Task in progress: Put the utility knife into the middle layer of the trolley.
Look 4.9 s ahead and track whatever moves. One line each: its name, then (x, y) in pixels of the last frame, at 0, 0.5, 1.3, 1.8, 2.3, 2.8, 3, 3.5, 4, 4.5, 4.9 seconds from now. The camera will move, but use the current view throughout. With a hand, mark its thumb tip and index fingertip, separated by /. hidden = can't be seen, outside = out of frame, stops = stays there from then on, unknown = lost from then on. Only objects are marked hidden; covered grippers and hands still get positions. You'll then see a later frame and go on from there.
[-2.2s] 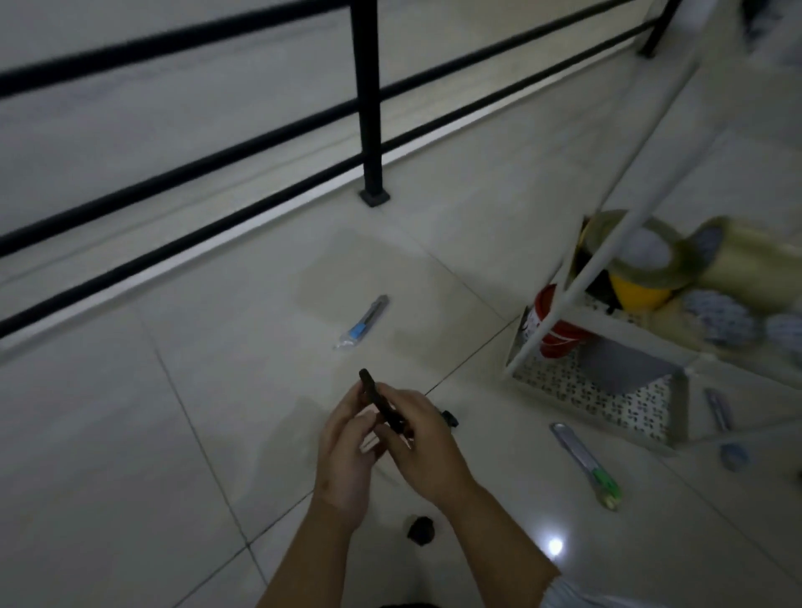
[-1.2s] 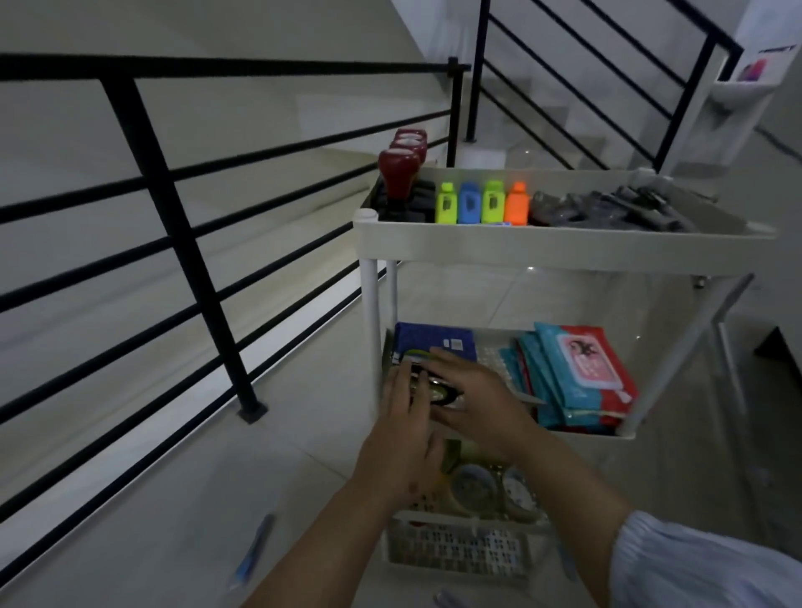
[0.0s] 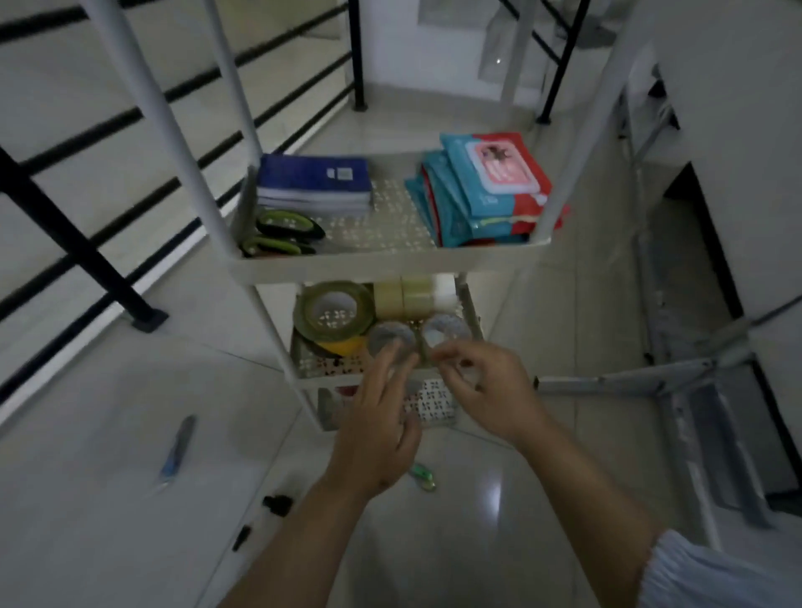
green utility knife: (421, 474) (407, 462) (399, 449) (377, 362) (387, 210) (401, 208) (385, 205) (392, 211) stops
left hand: (415, 404)/(419, 351) (398, 487)/(376, 457) (407, 458)/(390, 435) (386, 410)/(376, 364) (396, 248)/(406, 202) (389, 204)/(404, 221) (380, 202)/(394, 221) (446, 352)/(458, 302) (512, 443)/(522, 412) (501, 440)/(500, 414) (488, 461)/(482, 431)
right hand: (440, 362)/(426, 354) (428, 481)/(423, 475) (410, 476)/(399, 448) (379, 423)/(387, 389) (394, 266)/(379, 210) (382, 217)/(372, 199) (373, 227)/(370, 190) (473, 346)/(457, 336) (520, 436)/(516, 419) (512, 413)/(506, 388) (492, 408)/(494, 399)

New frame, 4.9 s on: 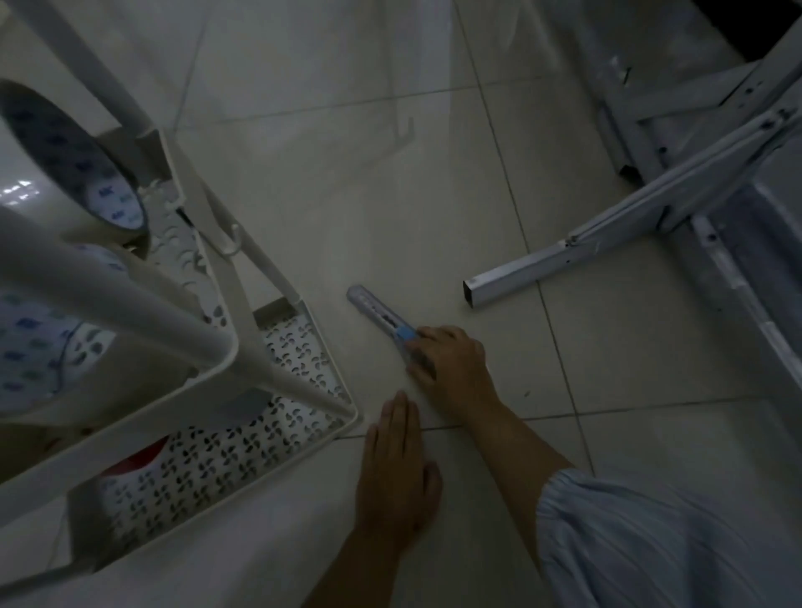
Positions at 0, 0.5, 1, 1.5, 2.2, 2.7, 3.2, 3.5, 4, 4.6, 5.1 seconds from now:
blue utility knife: (390, 323) (417, 349) (413, 439) hidden hidden hidden hidden hidden hidden hidden hidden
left hand: (429, 467)/(407, 410) (431, 467)/(409, 410) (432, 594)/(442, 509) unknown
right hand: (407, 367)/(409, 347) (426, 388)/(438, 360) (453, 532)/(441, 480) unknown

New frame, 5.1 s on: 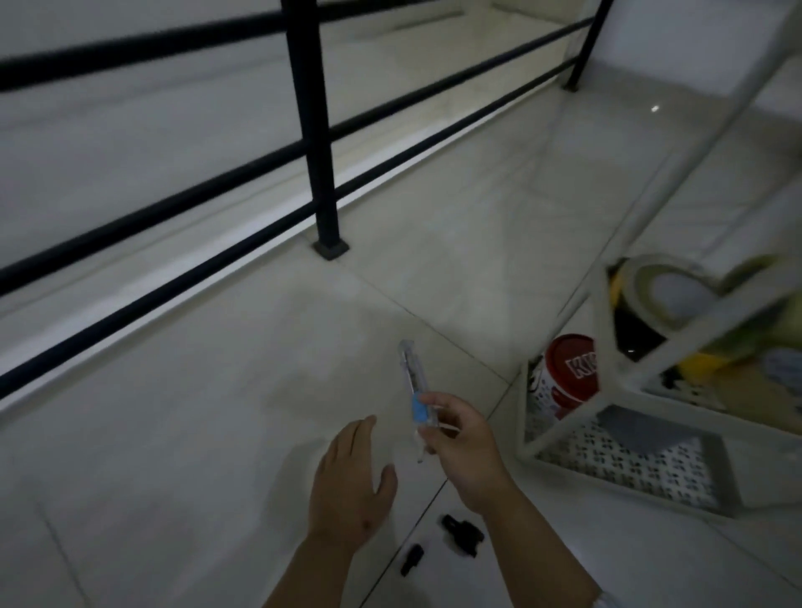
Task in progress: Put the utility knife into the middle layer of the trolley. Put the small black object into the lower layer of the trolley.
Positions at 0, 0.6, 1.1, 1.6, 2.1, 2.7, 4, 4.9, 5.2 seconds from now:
blue utility knife in clear wrapper: (416, 395) outside hidden outside outside outside hidden hidden hidden
round black object: outside outside outside outside outside outside (510, 582) (677, 372) (667, 377)
left hand: (391, 457)/(371, 409) outside/(701, 418) unknown
right hand: (421, 424)/(413, 405) outside unknown

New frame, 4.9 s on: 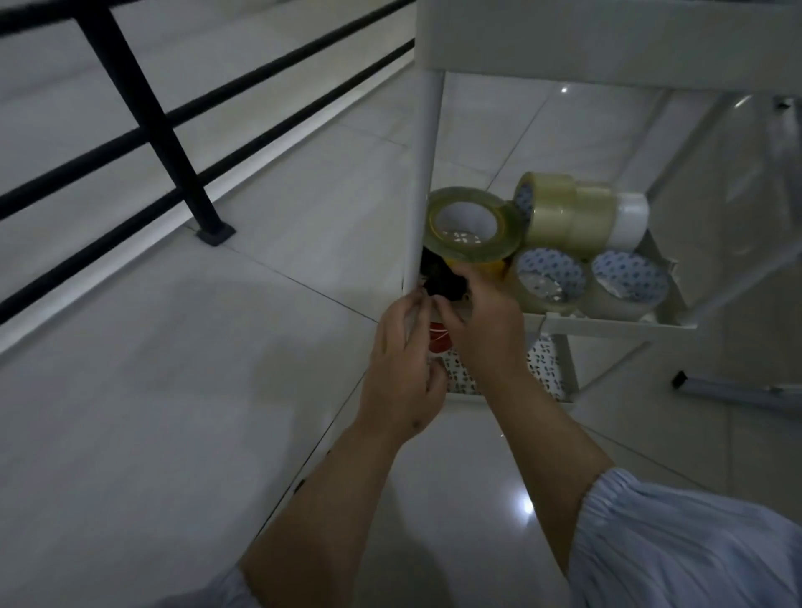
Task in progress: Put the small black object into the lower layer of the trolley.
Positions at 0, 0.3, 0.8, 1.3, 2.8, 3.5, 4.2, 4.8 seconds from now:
small black object with stem: (346, 462) (346, 462) (346, 462) (355, 455) (490, 287) stops
small slim black object: (301, 484) (301, 484) (301, 484) (301, 484) hidden (296, 504) (372, 404) hidden
left hand: (432, 352)/(428, 296) (405, 366)/(399, 314) (329, 468)/(323, 422) (346, 479)/(340, 434) (337, 452)/(331, 407) (269, 526)/(260, 491) (353, 441)/(343, 394) (423, 342)/(415, 282)
right hand: (437, 292)/(448, 269) (444, 314)/(451, 290) (356, 472)/(357, 434) (355, 464)/(352, 457) (392, 413)/(391, 383) (307, 499)/(293, 483) (375, 414)/(373, 393) (472, 303)/(476, 282)

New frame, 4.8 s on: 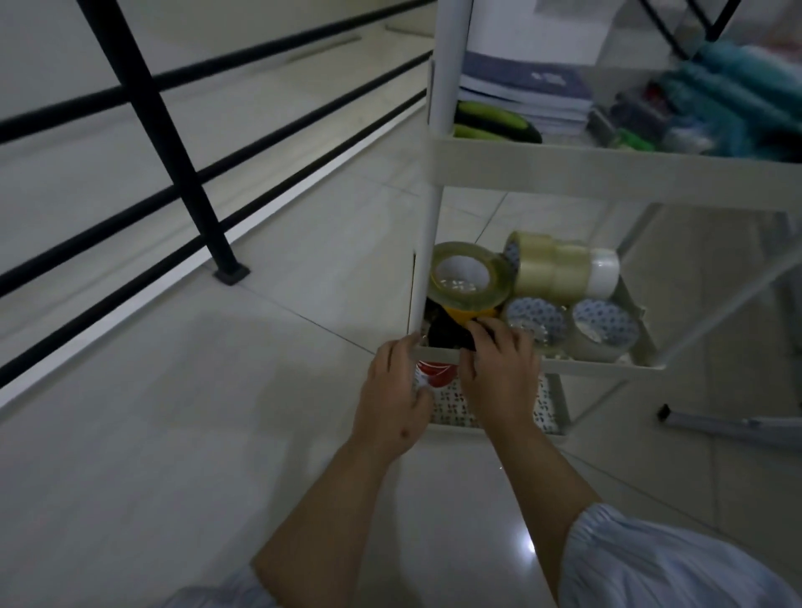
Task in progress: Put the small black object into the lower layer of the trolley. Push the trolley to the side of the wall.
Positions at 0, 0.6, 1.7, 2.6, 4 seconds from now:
white tiered trolley: (576, 207) (576, 207) (646, 107) (700, 3) hidden
left hand: (427, 382)/(419, 329) (443, 301)/(418, 233) unknown
right hand: (469, 346)/(472, 328) (624, 284)/(638, 245) unknown

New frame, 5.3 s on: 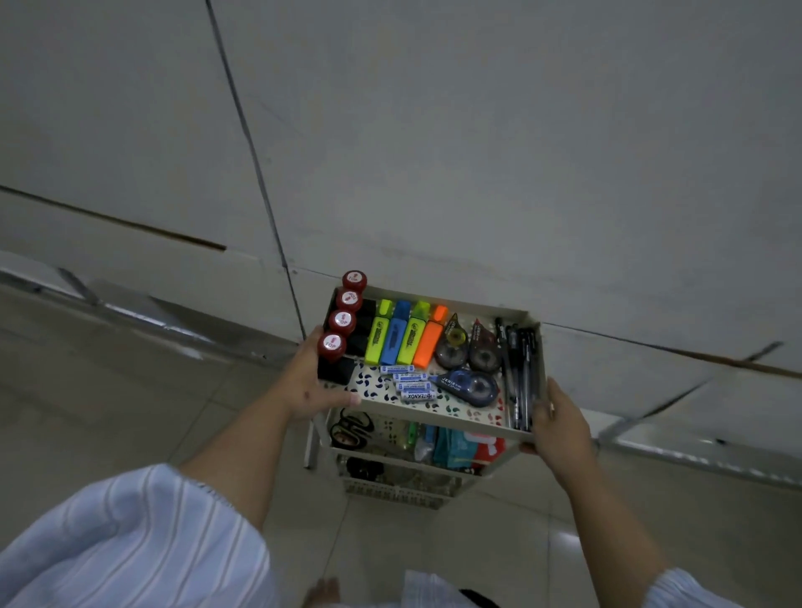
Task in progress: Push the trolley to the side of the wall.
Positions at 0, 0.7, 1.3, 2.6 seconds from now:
white tiered trolley: (426, 407) (403, 387) (433, 364) (431, 339)
left hand: (367, 401)/(339, 323) (357, 380)/(330, 314) (391, 355)/(367, 294) (385, 319)/(373, 269)
right hand: (536, 400)/(535, 379) (516, 368)/(518, 351) (546, 345)/(541, 329) (535, 327)/(539, 312)

